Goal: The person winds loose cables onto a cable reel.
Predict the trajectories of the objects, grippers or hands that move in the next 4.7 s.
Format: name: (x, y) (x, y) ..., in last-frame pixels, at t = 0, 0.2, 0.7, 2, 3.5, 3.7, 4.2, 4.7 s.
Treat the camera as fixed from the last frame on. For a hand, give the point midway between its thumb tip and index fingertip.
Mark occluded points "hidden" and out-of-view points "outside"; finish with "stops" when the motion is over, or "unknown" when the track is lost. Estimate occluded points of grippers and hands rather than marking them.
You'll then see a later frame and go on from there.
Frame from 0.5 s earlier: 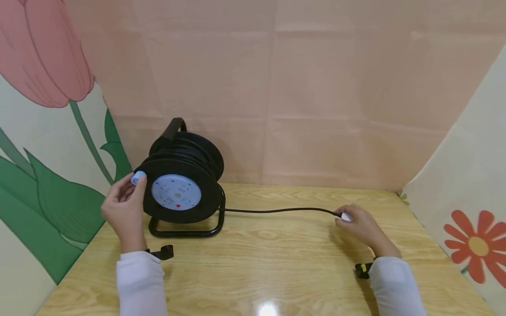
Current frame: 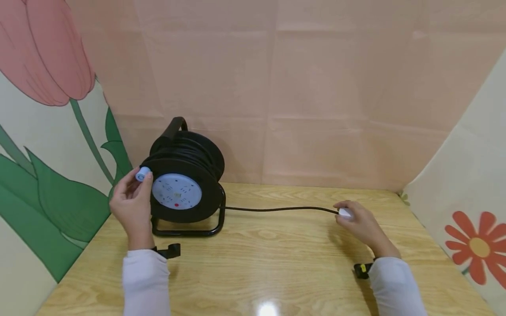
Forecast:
black cable with white plug: (343, 213) (341, 212) (332, 215) (315, 220) (282, 209) (279, 210) (270, 210) (261, 211)
left hand: (158, 171) (162, 169) (174, 167) (198, 171) (226, 194) (228, 197) (229, 204) (226, 214)
right hand: (348, 211) (345, 211) (335, 213) (319, 220) (287, 213) (285, 212) (277, 212) (268, 212)

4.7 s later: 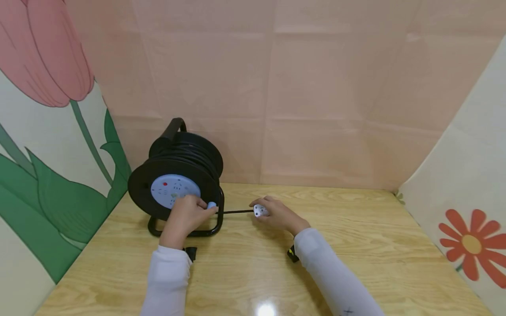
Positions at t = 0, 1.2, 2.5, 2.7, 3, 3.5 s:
black cable with white plug: (259, 211) (237, 216) (222, 210) (214, 213) hidden hidden
left hand: (225, 214) (215, 225) (199, 228) (196, 228) (191, 228) (183, 227)
right hand: (266, 212) (250, 218) (270, 213) (277, 213) (289, 216) (303, 218)

